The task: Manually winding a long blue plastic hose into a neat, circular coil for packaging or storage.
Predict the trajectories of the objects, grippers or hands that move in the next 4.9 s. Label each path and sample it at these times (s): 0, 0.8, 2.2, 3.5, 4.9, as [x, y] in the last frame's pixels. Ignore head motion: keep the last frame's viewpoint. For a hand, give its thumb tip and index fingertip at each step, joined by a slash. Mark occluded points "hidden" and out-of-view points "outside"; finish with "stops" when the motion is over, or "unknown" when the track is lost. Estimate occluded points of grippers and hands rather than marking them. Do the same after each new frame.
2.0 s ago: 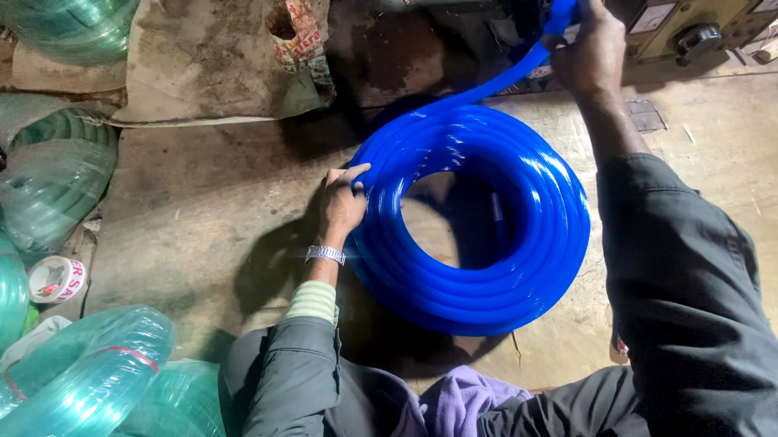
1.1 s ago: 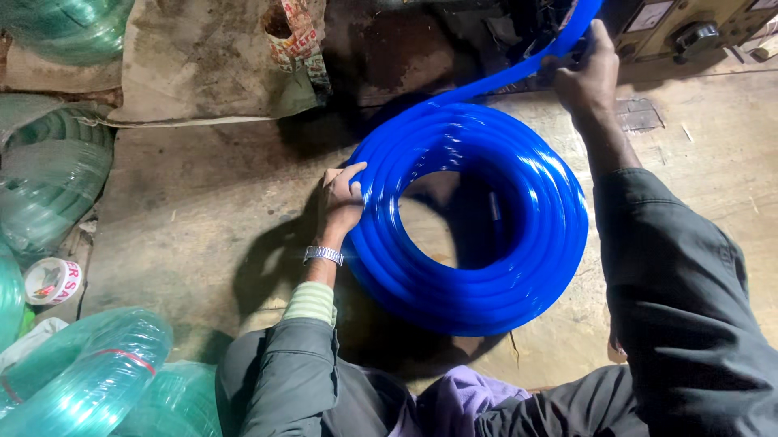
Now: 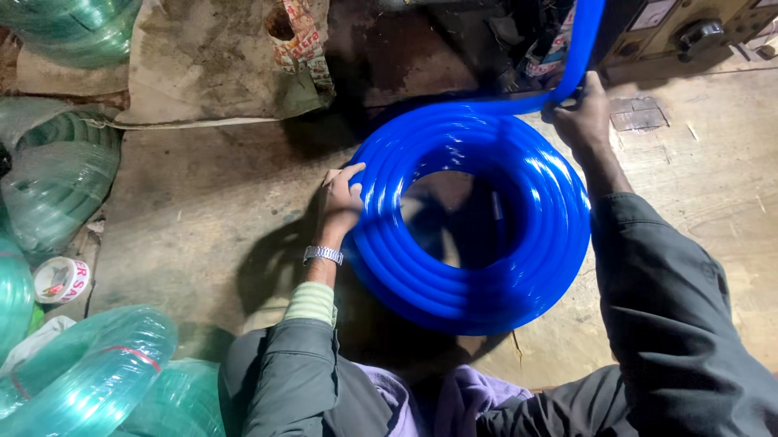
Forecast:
blue plastic hose coil: [466, 161] [467, 158] [470, 161] [477, 166] [523, 178]
left hand: [353, 187]/[362, 164] [357, 192]/[361, 167] [351, 192]/[355, 170] [359, 218]/[354, 188] outside
right hand: [548, 109]/[560, 86] [563, 90]/[569, 92] [588, 92]/[602, 73] [607, 178]/[637, 159] [575, 233]/[579, 207]

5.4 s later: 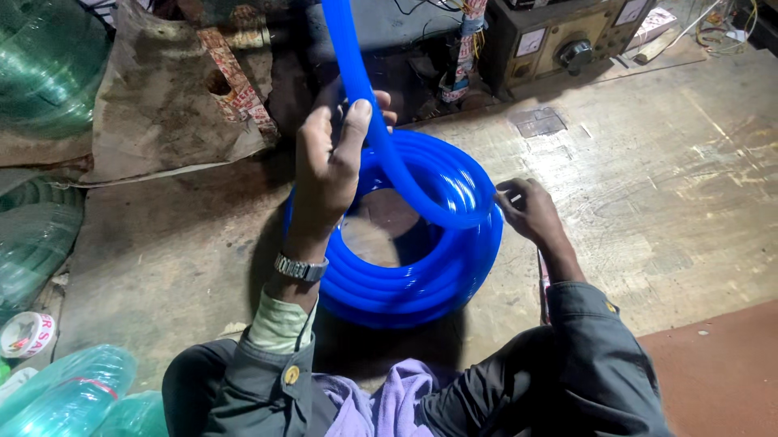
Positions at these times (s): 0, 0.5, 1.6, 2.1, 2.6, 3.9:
left hand: [361, 102]/[382, 94] [371, 153]/[390, 125] [398, 199]/[434, 198] [431, 220]/[439, 250] [440, 236]/[439, 272] [408, 277]/[410, 299]
right hand: [496, 198]/[496, 193] [481, 197]/[493, 195] [490, 203]/[497, 193] [494, 208]/[500, 191] [494, 213]/[497, 189] [481, 256]/[497, 230]

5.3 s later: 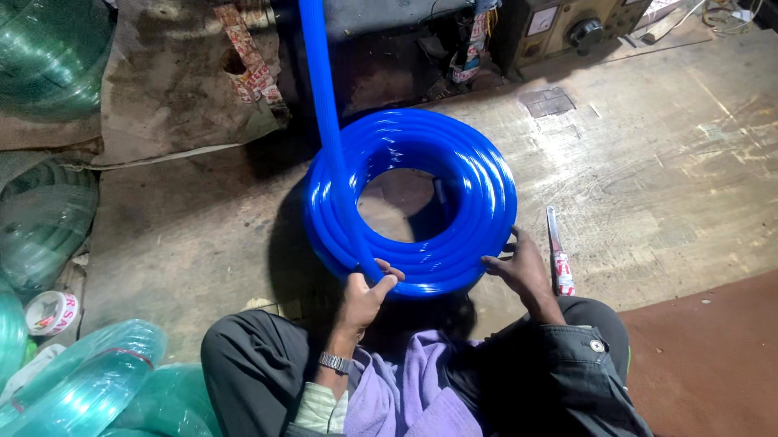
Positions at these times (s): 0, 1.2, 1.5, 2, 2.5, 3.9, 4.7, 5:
blue plastic hose coil: [411, 159] [397, 158] [393, 158] [391, 160] [389, 161] [391, 164] [393, 162] [398, 160]
left hand: [393, 279]/[390, 268] [310, 184]/[302, 182] [298, 193]/[305, 193] [295, 190]/[300, 199] [301, 196]/[299, 212] [309, 214]/[285, 202] [309, 213]/[296, 209] [305, 204]/[297, 198]
right hand: [479, 256]/[513, 227] [441, 298]/[436, 288] [430, 297]/[428, 293] [426, 297]/[417, 290] [402, 302]/[401, 301] [345, 287]/[350, 282] [327, 263]/[325, 256] [324, 192]/[323, 174]

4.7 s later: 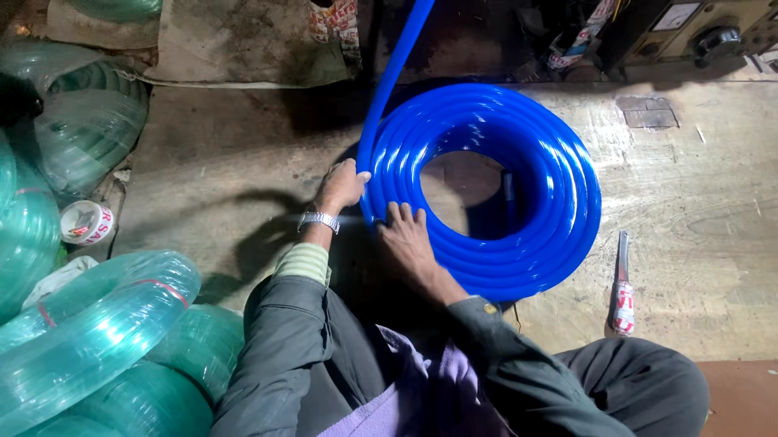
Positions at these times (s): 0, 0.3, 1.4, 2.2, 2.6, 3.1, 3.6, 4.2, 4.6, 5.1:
left hand: [371, 177]/[356, 169] [369, 167]/[361, 158] [371, 151]/[375, 127] [373, 154]/[383, 131] [373, 155]/[386, 133] [373, 151]/[386, 137] [371, 152]/[386, 135] stops
right hand: [382, 235]/[381, 228] [402, 160]/[405, 140] outside [522, 1]/outside [521, 20]/outside [537, 30]/[556, 15] [546, 39]/[562, 25] [545, 47]/[560, 35] [557, 60]/[565, 43] [562, 49]/[568, 31]

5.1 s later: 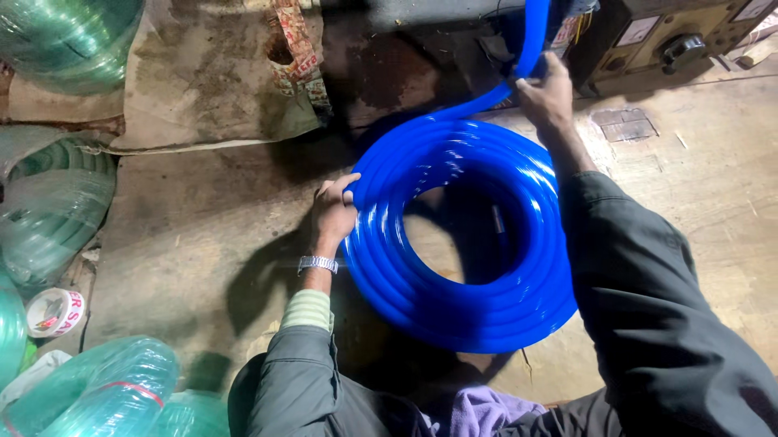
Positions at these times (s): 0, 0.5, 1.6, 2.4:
blue plastic hose coil: [463, 175] [474, 176] stops
right hand: [517, 79]/[520, 63] [580, 4]/outside [599, 85]/[629, 64] [578, 126]/[608, 110]

